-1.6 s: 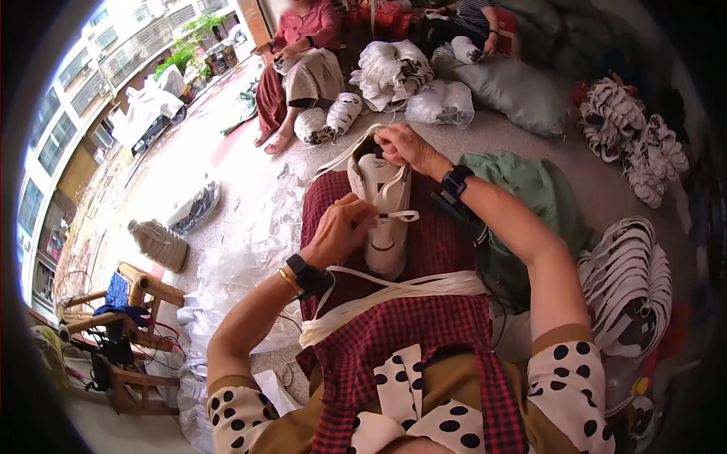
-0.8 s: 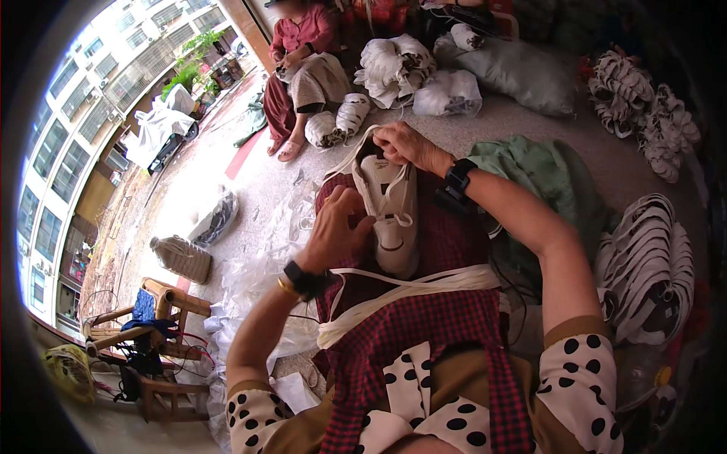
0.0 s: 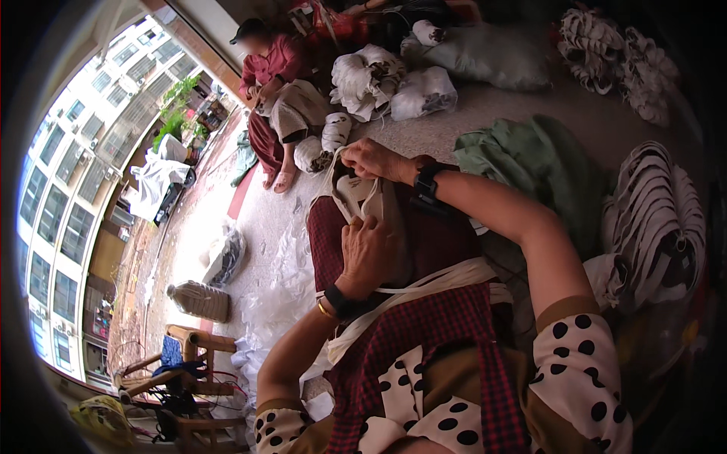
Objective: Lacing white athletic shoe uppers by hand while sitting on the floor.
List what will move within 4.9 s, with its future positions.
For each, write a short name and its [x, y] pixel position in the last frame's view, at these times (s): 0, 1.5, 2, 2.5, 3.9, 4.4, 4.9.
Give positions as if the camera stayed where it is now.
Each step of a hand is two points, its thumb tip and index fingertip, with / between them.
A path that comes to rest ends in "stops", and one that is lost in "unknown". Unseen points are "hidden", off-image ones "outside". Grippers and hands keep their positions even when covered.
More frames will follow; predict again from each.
flat white shoelace: [373, 197] [337, 186] [347, 185] [368, 171] [360, 222] [381, 214] [383, 215]
left hand: [390, 242]/[390, 235] [367, 239]/[369, 233] [364, 229]/[361, 226] [359, 232]/[360, 228] [248, 241]/[252, 255] [291, 235]/[286, 252] [358, 220]/[354, 225]
right hand: [342, 155]/[352, 166] [286, 124]/[295, 125] [329, 87]/[346, 110] outside [514, 13]/[526, 35] [463, 136]/[460, 135] [393, 198]/[404, 197]

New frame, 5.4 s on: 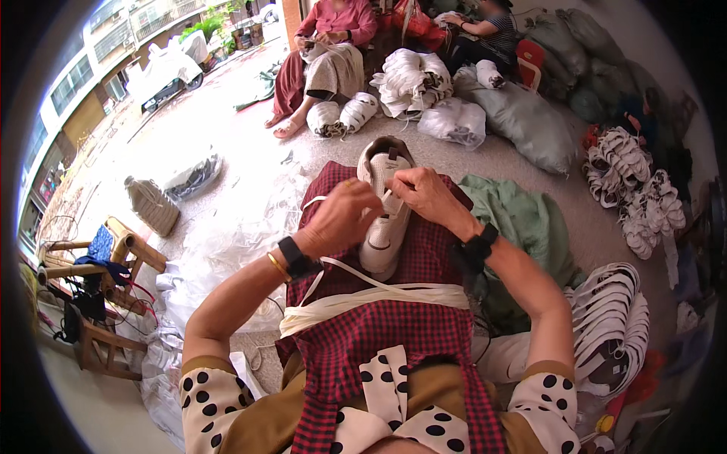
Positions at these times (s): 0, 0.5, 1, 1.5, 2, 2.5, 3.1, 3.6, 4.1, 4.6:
flat white shoelace: [385, 197] [381, 188] [369, 207] [372, 207] [391, 207] [385, 207] [388, 213] stops
left hand: [373, 211]/[376, 207] [385, 219]/[393, 207] [257, 174]/[258, 167] [235, 191]/[234, 193] [356, 213]/[363, 201] [207, 182]/[217, 171] [102, 206]/[101, 196] [106, 211]/[103, 195] [359, 188]/[362, 187] [362, 207]/[362, 207]
right hand: [387, 182]/[403, 188] [382, 169]/[393, 178] [424, 205]/[437, 208] [437, 203]/[437, 198] [449, 204]/[450, 201] [560, 199]/[557, 198] [639, 237]/[640, 222] [632, 245]/[634, 234] [407, 204]/[408, 204] [409, 207]/[414, 209]

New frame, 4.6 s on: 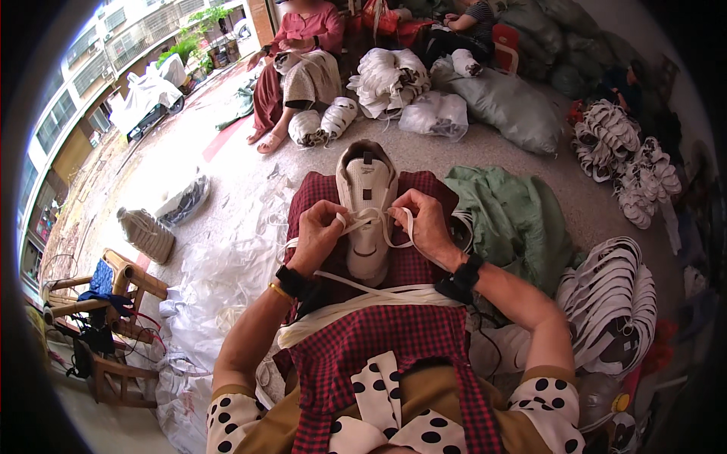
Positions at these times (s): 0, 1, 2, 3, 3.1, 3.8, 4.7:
left hand: [345, 215]/[345, 215] [343, 213]/[345, 210] [342, 208]/[348, 208] [372, 189]/[373, 201] [370, 187]/[371, 200] [388, 180]/[385, 186] [334, 219]/[330, 216]
right hand: [391, 209]/[397, 211] [395, 213]/[385, 200] [392, 212]/[393, 209] [379, 176]/[369, 175] [381, 177]/[371, 174] [372, 196]/[369, 194] [409, 221]/[404, 207]

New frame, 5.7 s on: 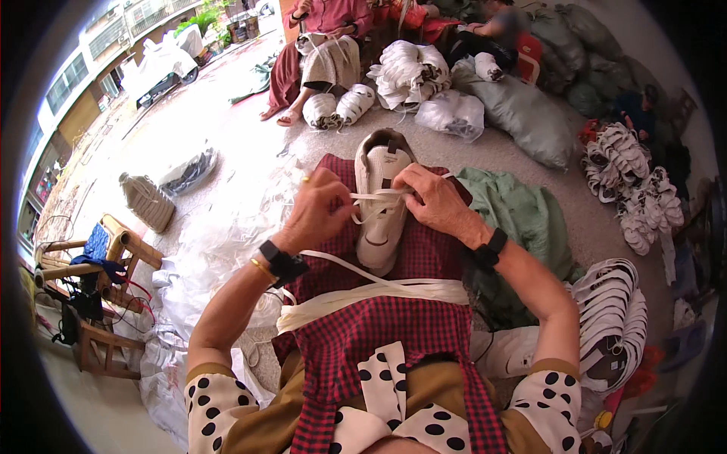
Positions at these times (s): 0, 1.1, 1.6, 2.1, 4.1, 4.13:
left hand: [349, 208]/[346, 202] [365, 200]/[359, 204] [357, 198]/[349, 199] [360, 191]/[352, 188] [372, 180]/[365, 179] [372, 180]/[365, 179]
right hand: [412, 193]/[403, 184] [395, 186]/[391, 183] [408, 191]/[401, 190] [461, 189]/[464, 171] [378, 180]/[389, 163] [379, 180]/[390, 163]

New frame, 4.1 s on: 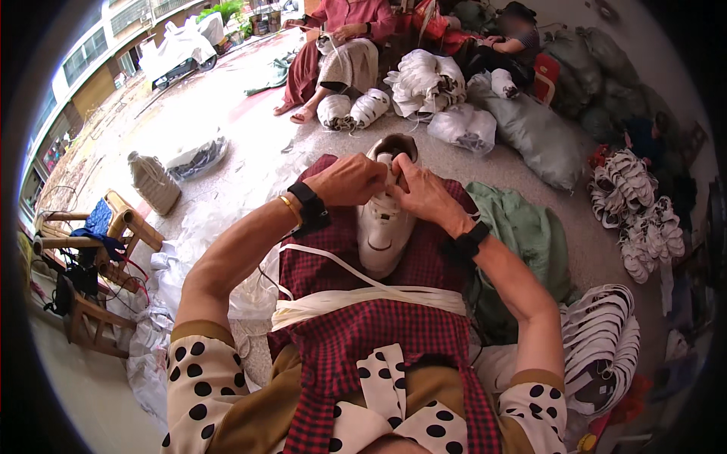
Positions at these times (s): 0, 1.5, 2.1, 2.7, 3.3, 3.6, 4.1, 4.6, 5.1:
left hand: [380, 185]/[373, 183] [336, 182]/[338, 178] [295, 163]/[300, 158] [161, 136]/[162, 132] [206, 122]/[217, 106] [254, 131]/[270, 116] [280, 154]/[298, 145] [348, 183]/[355, 179] [361, 186]/[362, 187]
right hand: [388, 185]/[400, 170] [444, 189]/[452, 204] [437, 204]/[437, 200] [607, 214]/[605, 211] [513, 202]/[507, 200] [419, 193]/[425, 195] [414, 200]/[422, 201] [406, 197]/[411, 194] [416, 202]/[418, 198]

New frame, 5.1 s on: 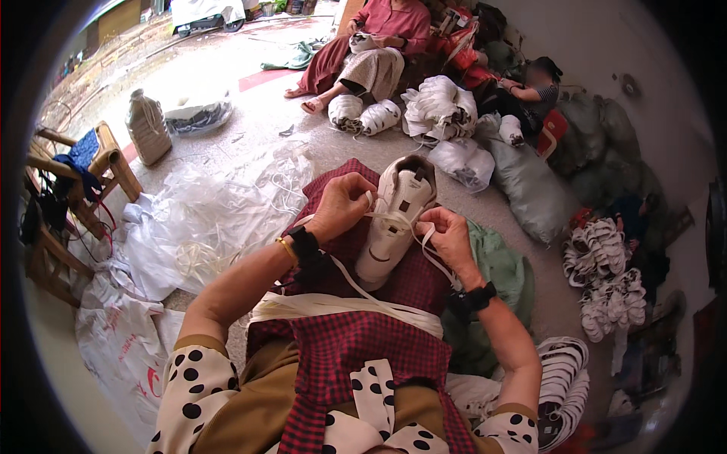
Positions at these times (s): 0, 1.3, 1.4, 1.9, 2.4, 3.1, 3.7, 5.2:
flat white shoelace: [394, 220] [390, 220] [390, 219] [392, 223] [409, 228] [396, 223] [401, 227] [394, 224]
left hand: [372, 195]/[372, 197] [374, 201]/[374, 200] [374, 202]/[375, 202] [374, 202]/[395, 177] [424, 199]/[430, 195] [389, 199]/[386, 196] [395, 207]/[396, 204] [397, 205]/[418, 172]
right hand: [419, 224]/[421, 221] [393, 203]/[396, 193] [392, 202]/[396, 193] [394, 202]/[400, 195] [459, 206]/[463, 204] [414, 184]/[418, 169] [410, 181]/[409, 172] [413, 214]/[419, 202]

